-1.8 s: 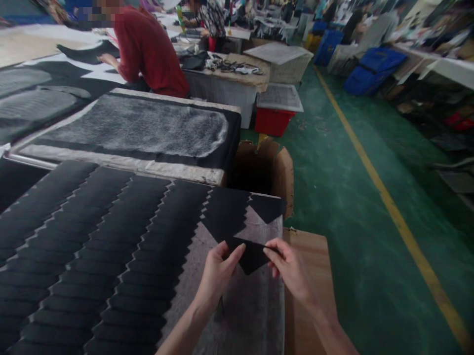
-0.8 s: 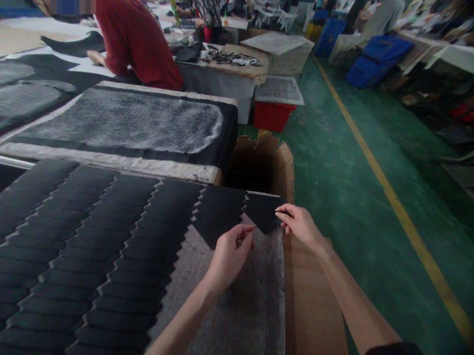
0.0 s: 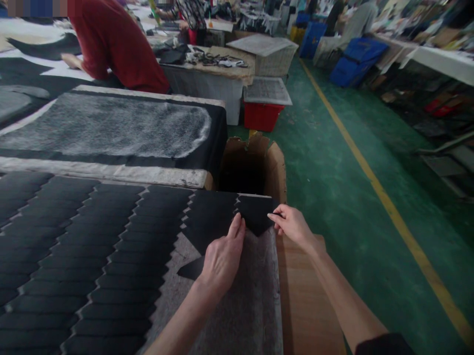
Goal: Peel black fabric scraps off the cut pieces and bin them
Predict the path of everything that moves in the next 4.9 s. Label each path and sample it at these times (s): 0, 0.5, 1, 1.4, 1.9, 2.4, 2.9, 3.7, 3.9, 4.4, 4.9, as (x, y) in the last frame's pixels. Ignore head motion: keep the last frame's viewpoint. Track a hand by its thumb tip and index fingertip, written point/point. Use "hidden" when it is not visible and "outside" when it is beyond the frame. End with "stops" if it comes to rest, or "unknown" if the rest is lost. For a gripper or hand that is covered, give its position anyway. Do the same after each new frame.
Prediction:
black pointed fabric piece: (193, 268) (193, 269) (214, 328) (203, 287) (194, 256) (197, 252) (200, 250) stops
left hand: (228, 245)/(246, 221) (229, 243)/(245, 221) (216, 250)/(225, 239) (180, 273)/(182, 255) (170, 267)/(172, 253) (171, 273)/(179, 262) (178, 272)/(191, 250) (176, 271)/(190, 248) (176, 271)/(189, 248) (174, 274)/(190, 247) (174, 275)/(193, 247)
right hand: (269, 214)/(274, 218) (275, 213)/(279, 218) (224, 308)/(225, 281) (203, 282)/(214, 288) (202, 249)/(205, 252) (205, 246)/(208, 249) (206, 241)/(209, 244) (203, 241)/(208, 246) (204, 241)/(209, 246) (212, 242)/(218, 247) (216, 241)/(222, 245)

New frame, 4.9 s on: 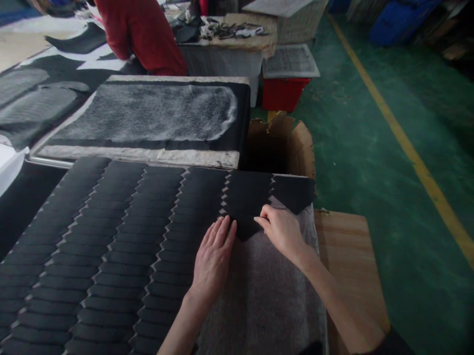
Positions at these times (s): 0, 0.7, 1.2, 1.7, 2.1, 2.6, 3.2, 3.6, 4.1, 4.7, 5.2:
black pointed fabric piece: hidden hidden hidden hidden outside (248, 281) (248, 281) (231, 279) (244, 320) (245, 258) (237, 239)
bunch of black fabric pieces: hidden hidden outside outside outside outside outside outside outside (230, 319) (228, 308)
left hand: (223, 245)/(237, 222) (225, 245)/(239, 224) (231, 346)/(241, 330) outside outside outside outside/(231, 348) outside/(218, 339) (214, 353)/(225, 314) (236, 301)/(230, 287) (236, 292)/(231, 282)
right hand: (257, 218)/(263, 221) (262, 218)/(270, 216) outside outside outside outside (265, 298)/(254, 283) (229, 282)/(231, 276) (263, 321)/(261, 310) (246, 255)/(246, 261) (238, 233)/(242, 238)

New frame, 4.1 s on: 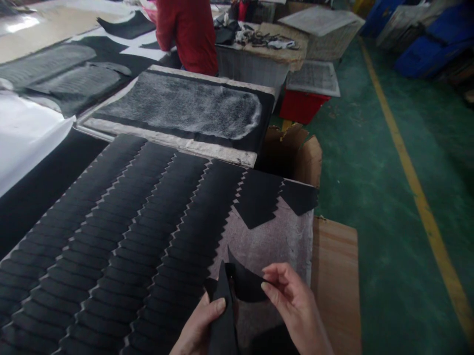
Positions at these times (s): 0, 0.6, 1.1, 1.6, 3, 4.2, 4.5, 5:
black pointed fabric piece: (248, 283) (252, 240) (246, 225) (246, 224) (250, 222) stops
bunch of black fabric pieces: (222, 301) (237, 280) (235, 273) (233, 267) (235, 253) stops
left hand: (227, 295)/(232, 278) (243, 268)/(238, 260) (242, 264)/(238, 257) (239, 260)/(234, 250) (241, 244)/(238, 237) stops
right hand: (265, 281)/(263, 276) (255, 237)/(254, 242) (249, 221)/(251, 225) (250, 218)/(254, 222) (252, 215)/(257, 221) (251, 217)/(256, 220) (253, 216)/(258, 219) (249, 216)/(254, 221)

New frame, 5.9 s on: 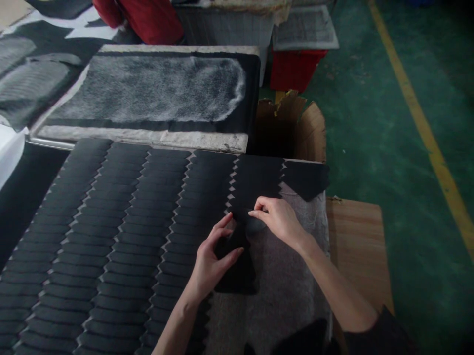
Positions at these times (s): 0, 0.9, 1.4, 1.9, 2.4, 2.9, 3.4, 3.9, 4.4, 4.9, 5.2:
bunch of black fabric pieces: (237, 265) (238, 264) (234, 266) (231, 283) (227, 285) (230, 277) (231, 272) (233, 269) stops
black pointed fabric piece: hidden hidden hidden (235, 251) (247, 235) (247, 232) (249, 230) stops
left hand: (240, 247)/(235, 238) (241, 245)/(236, 237) (236, 247)/(229, 235) (232, 254)/(225, 249) (231, 267)/(221, 266) (235, 262)/(227, 252) (236, 255)/(230, 243) (236, 252)/(230, 240) (236, 248)/(230, 241) stops
right hand: (251, 212)/(257, 216) (267, 212)/(276, 218) (264, 226)/(268, 222) (249, 253)/(253, 262) (256, 228)/(258, 233) (255, 222)/(258, 226) (256, 221)/(260, 226) (255, 221)/(258, 226) (270, 223)/(276, 228) (271, 223)/(278, 229) (277, 226)/(281, 226)

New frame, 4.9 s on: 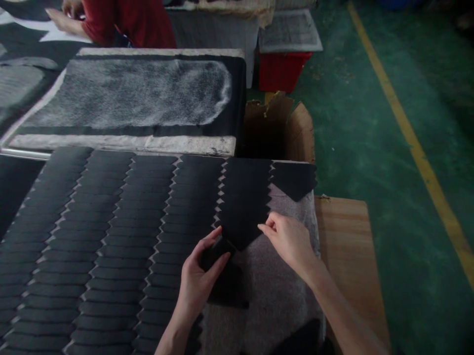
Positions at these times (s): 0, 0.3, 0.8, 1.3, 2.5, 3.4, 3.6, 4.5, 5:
bunch of black fabric pieces: (226, 272) (224, 274) (223, 308) (215, 321) (217, 303) (218, 297) (217, 298) (210, 294) (217, 301)
black pointed fabric piece: hidden hidden (219, 281) (227, 305) (228, 258) (232, 253) (233, 253) (222, 263) (222, 263)
black pointed fabric piece: hidden hidden hidden hidden hidden hidden hidden (228, 289) (235, 270)
left hand: (225, 254)/(219, 247) (223, 254)/(217, 247) (231, 285)/(222, 273) (225, 290)/(221, 285) (220, 270)/(215, 250) (225, 265)/(215, 238) (225, 265)/(215, 238) (222, 285)/(218, 271) (224, 288)/(224, 289)
right hand: (261, 225)/(268, 231) (267, 228)/(271, 228) (230, 267)/(241, 273) (239, 274)/(246, 273) (244, 239)/(247, 241) (253, 238)/(262, 249) (254, 236)/(263, 242) (231, 292)/(234, 281) (247, 272)/(250, 269)

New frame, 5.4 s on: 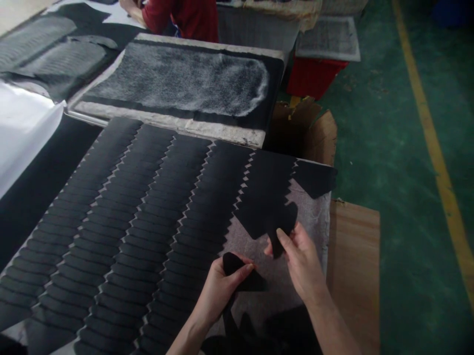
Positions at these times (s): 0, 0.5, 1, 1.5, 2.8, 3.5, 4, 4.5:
bunch of black fabric pieces: (241, 272) (231, 251) (230, 250) (232, 244) (234, 243) (262, 269) (248, 252) (247, 244)
black pointed fabric piece: (281, 229) (249, 237) (250, 234) (250, 234) (255, 231) (255, 231) hidden hidden
left hand: (252, 264)/(251, 265) (236, 241)/(237, 238) (236, 240)/(236, 234) (239, 236)/(233, 222) (240, 236)/(233, 222) (248, 263)/(251, 256) (237, 241)/(231, 250) (234, 237)/(231, 237)
right hand: (274, 231)/(270, 228) (253, 233)/(255, 237) (252, 226)/(256, 230) (252, 225)/(256, 229) (276, 228)/(284, 232) (263, 267)/(263, 270) (255, 247)/(258, 253) (255, 236)/(259, 243)

